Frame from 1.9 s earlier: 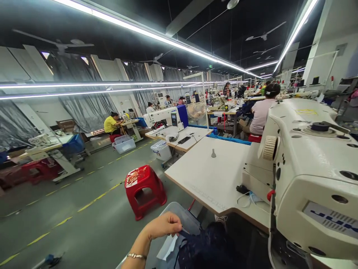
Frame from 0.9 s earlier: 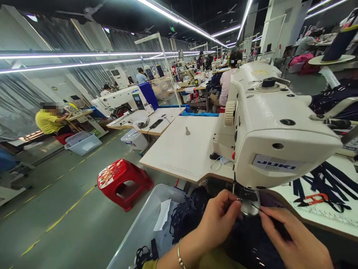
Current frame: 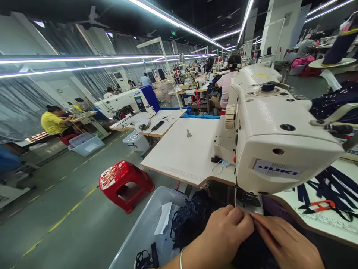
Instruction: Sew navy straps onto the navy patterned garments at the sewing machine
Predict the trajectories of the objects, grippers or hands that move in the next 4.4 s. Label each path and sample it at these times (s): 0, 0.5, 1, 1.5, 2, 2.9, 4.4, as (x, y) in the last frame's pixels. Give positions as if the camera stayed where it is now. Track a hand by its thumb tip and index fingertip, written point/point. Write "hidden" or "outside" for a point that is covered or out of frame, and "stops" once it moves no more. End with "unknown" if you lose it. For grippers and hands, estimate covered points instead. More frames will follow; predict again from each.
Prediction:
navy patterned garment: (224, 232) (200, 225) (225, 236) (244, 238) (248, 238) (245, 231) (258, 242)
left hand: (246, 226)/(251, 225) (257, 233)/(249, 232) (253, 238)/(250, 238) (238, 222)/(238, 218) (257, 242)/(254, 242) (258, 246)/(258, 239) (250, 230)/(261, 219)

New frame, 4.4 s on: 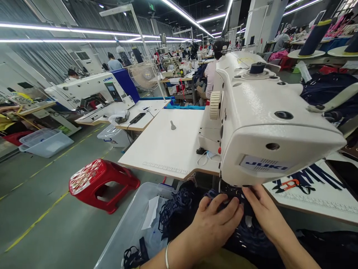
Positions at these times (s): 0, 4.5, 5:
navy patterned garment: (241, 232) outside outside
left hand: (233, 221)/(243, 209) outside/(100, 268) unknown

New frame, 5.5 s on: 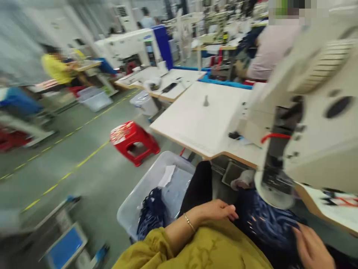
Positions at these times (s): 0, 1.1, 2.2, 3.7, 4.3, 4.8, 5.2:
navy patterned garment: (266, 224) (309, 245) (293, 230) (290, 228) (286, 225) (302, 235) (296, 236)
left hand: (237, 207)/(236, 217) (276, 223)/(272, 232) (272, 205)/(291, 198) (277, 206)/(283, 190) (278, 206)/(286, 190) (247, 180)/(251, 184) (262, 199)/(284, 197)
right hand: (296, 238)/(288, 229) (268, 228)/(256, 210) (308, 196)/(294, 183) (296, 187)/(283, 186) (303, 214)/(296, 206) (341, 243)/(329, 241) (297, 189)/(293, 192)

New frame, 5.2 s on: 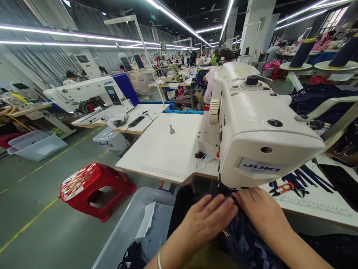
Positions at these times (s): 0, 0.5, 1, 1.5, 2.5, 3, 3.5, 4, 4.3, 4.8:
navy patterned garment: (243, 239) (244, 235) (244, 233) (243, 226) (254, 229) (258, 230) (268, 233) stops
red thread snips: (282, 188) (282, 188) (282, 188) (282, 188) (282, 188) (312, 209) hidden hidden hidden hidden
navy strap: hidden hidden hidden hidden hidden (319, 196) (309, 200) stops
left hand: (217, 214)/(231, 205) (224, 218)/(233, 202) (224, 216)/(233, 200) (223, 214)/(230, 197) (222, 217)/(229, 213) (241, 242)/(236, 200) (237, 216)/(237, 197) (232, 212)/(236, 197) (234, 213)/(236, 197) (241, 215)/(240, 200)
right hand: (236, 195)/(237, 197) (241, 188)/(243, 193) (240, 188)/(242, 191) (241, 184)/(238, 185) (304, 178)/(305, 180) outside/(352, 196) (306, 221)/(309, 228) (299, 215)/(302, 226) (339, 189)/(337, 194) (293, 162)/(298, 165)

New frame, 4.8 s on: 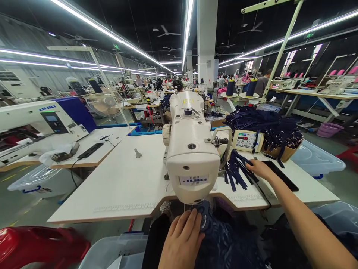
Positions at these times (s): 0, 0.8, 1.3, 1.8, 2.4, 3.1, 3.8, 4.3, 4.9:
navy patterned garment: (224, 239) (220, 243) (211, 247) (210, 249) (211, 249) (215, 239) (217, 238) (217, 236) (215, 235)
navy strap: (249, 166) (254, 205) (211, 203) (205, 208) (202, 209) (198, 210) (198, 209) (197, 210) (194, 208)
left hand: (202, 231)/(202, 215) (210, 235)/(202, 214) (193, 236)/(200, 226) (198, 240)/(205, 229) (197, 241)/(205, 224) (208, 237)/(205, 215) (211, 231)/(204, 212) (212, 229)/(203, 211) (209, 233)/(201, 213)
right hand: (243, 165)/(247, 167) (244, 187)/(240, 198) (209, 198)/(213, 200) (204, 202)/(207, 199) (203, 202)/(205, 200) (201, 197)/(199, 197) (196, 195)/(195, 191) (195, 194)/(196, 189) (198, 194)/(205, 203)

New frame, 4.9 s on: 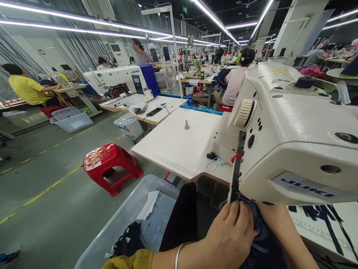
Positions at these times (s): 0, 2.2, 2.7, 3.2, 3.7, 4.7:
navy patterned garment: (264, 239) (188, 218) (200, 213) (253, 262) (259, 262) (272, 265)
navy strap: (242, 199) hidden (163, 195) (252, 234) (241, 235) (256, 255)
left hand: (257, 232)/(251, 208) (184, 213)/(181, 211) (158, 182)/(159, 181) (227, 230)/(239, 230) (234, 233)/(237, 237) outside

